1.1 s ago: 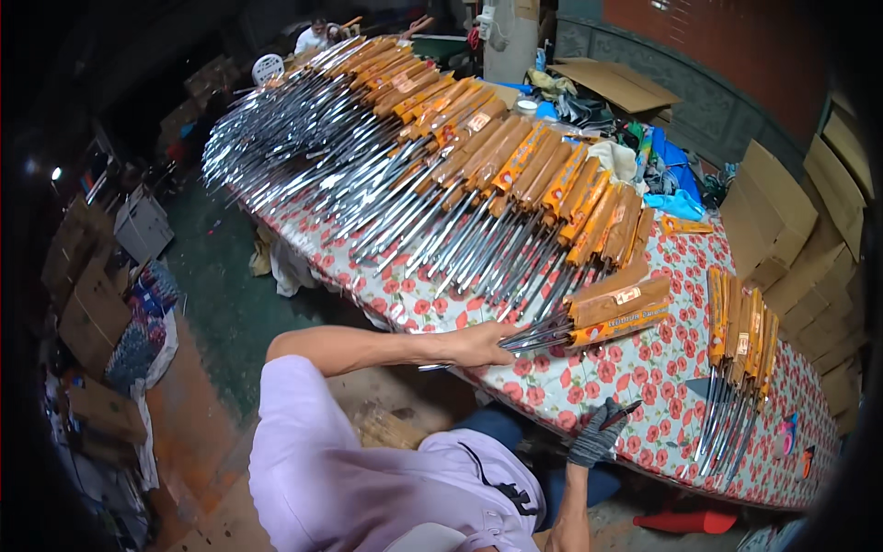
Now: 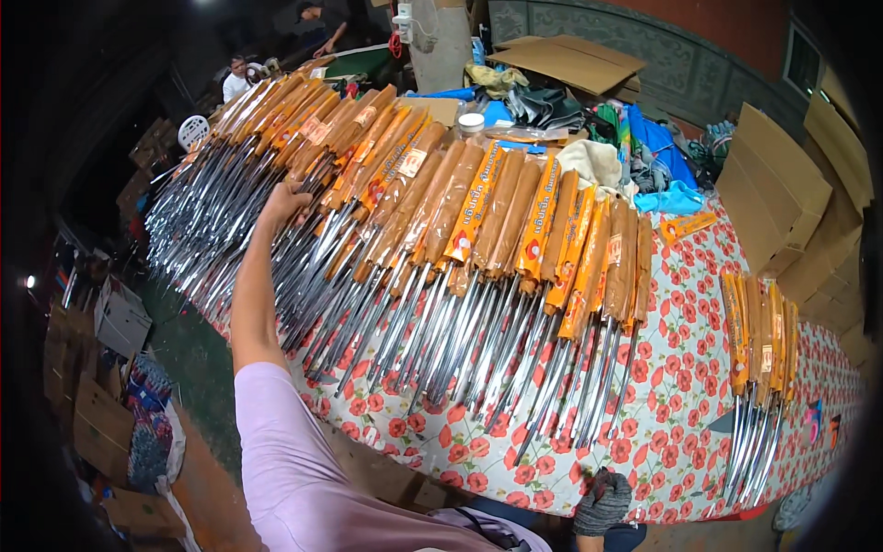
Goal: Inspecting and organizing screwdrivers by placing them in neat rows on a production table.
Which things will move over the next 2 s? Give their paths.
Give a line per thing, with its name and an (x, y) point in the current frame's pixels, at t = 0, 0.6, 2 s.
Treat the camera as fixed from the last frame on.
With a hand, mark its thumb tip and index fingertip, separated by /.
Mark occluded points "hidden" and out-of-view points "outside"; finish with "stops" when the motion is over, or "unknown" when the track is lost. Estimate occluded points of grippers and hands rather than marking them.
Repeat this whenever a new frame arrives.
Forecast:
left hand: (308, 199)/(307, 199) (296, 190)/(294, 180) (726, 431)/(744, 438)
right hand: (603, 478)/(605, 480) (599, 481)/(604, 481) (757, 423)/(762, 423)

